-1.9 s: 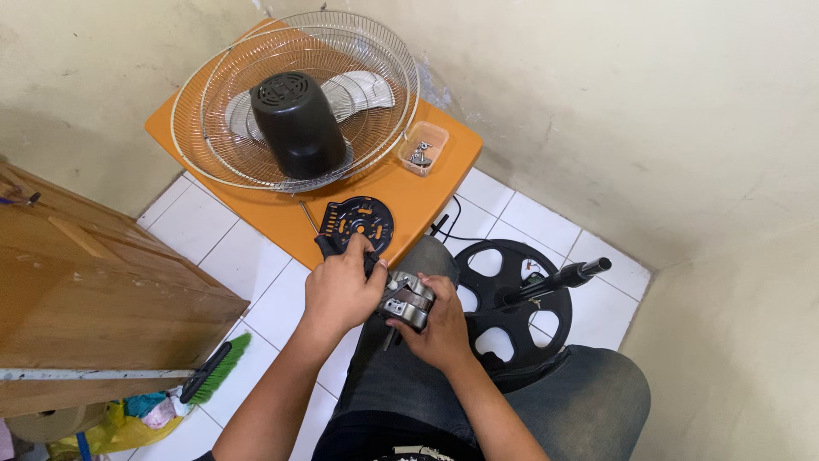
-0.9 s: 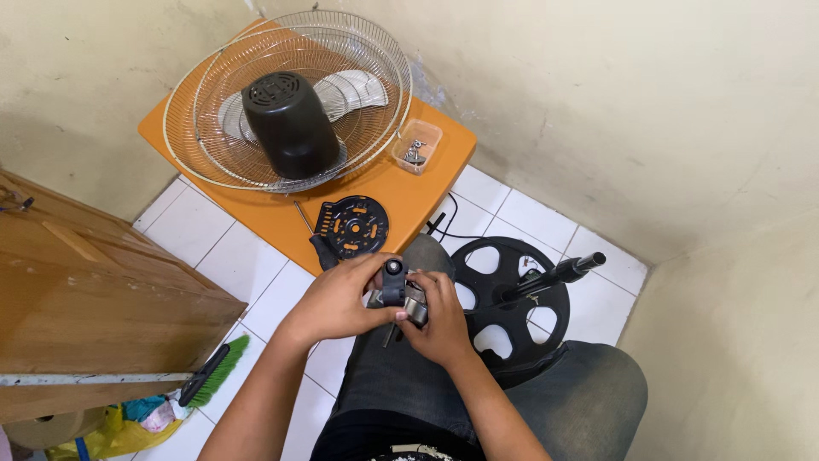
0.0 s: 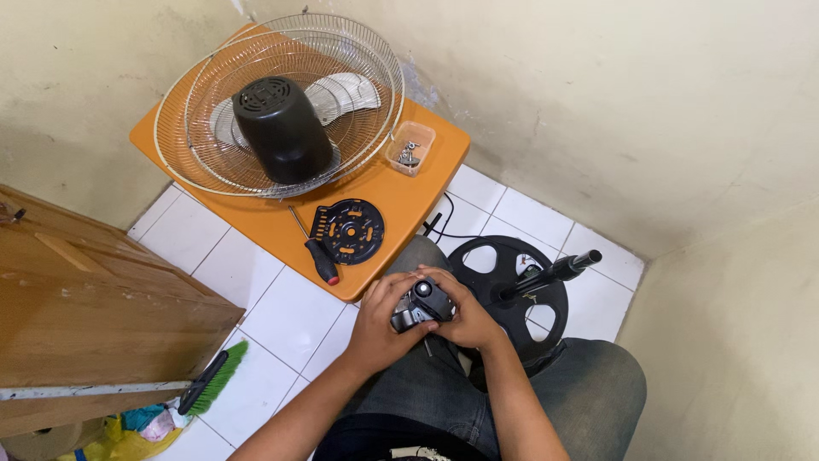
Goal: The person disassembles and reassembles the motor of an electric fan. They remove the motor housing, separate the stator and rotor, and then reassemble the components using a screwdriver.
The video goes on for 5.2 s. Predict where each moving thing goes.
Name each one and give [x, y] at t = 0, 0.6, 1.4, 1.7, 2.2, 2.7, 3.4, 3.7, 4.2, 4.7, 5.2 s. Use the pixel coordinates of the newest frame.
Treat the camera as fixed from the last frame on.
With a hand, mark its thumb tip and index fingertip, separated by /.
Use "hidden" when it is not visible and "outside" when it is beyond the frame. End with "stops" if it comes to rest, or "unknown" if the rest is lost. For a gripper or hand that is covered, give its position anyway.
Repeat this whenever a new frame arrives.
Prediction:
left hand: [436, 327]/[422, 277] [436, 316]/[412, 281] [427, 319]/[404, 285] [404, 309]/[401, 284] [405, 307]/[406, 290] [399, 301]/[400, 285] [409, 306]/[409, 296] stops
right hand: [427, 325]/[416, 279] [421, 327]/[409, 274] [438, 316]/[415, 273] [418, 297]/[412, 270] [427, 301]/[422, 265] [412, 313]/[431, 273] [416, 332]/[424, 270] [420, 334]/[427, 271] [426, 300]/[429, 272] stops

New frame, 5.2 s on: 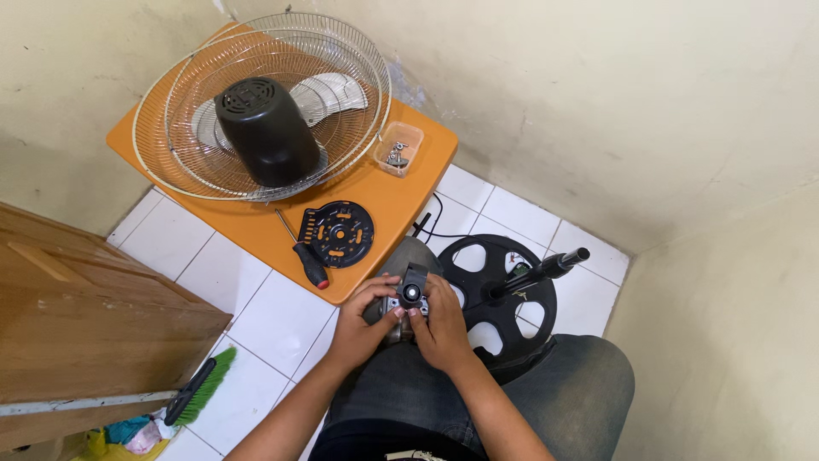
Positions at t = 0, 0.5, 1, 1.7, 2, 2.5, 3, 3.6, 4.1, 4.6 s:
small clear plastic tub of screws: [398, 149] [398, 149] [402, 145] [389, 195] stops
left hand: [401, 311]/[398, 297] [383, 253]/[386, 253] [395, 171]/[398, 157] [368, 230]/[376, 216] [362, 201]/[364, 195] [383, 200]/[385, 201] [387, 196]/[390, 194] [384, 199]/[385, 201] [389, 195]/[389, 190] [384, 201]/[391, 202]

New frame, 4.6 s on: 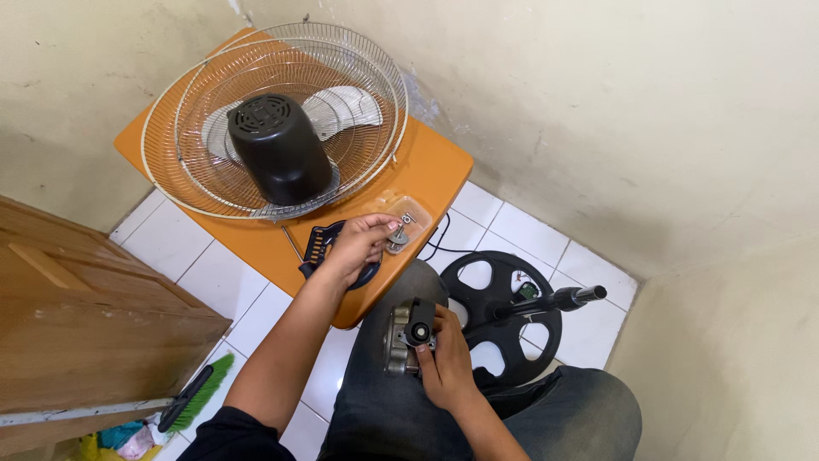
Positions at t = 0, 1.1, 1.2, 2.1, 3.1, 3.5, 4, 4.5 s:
small metal screw: [398, 227] [394, 290] [394, 309] [402, 339] [402, 338] [403, 336] [402, 337] hidden
left hand: [393, 225]/[400, 226] [396, 292]/[398, 288] [392, 312]/[399, 304] [399, 345]/[402, 335] [400, 346]/[404, 336] [398, 345]/[402, 335] [399, 345]/[400, 337] [399, 345]/[393, 331]

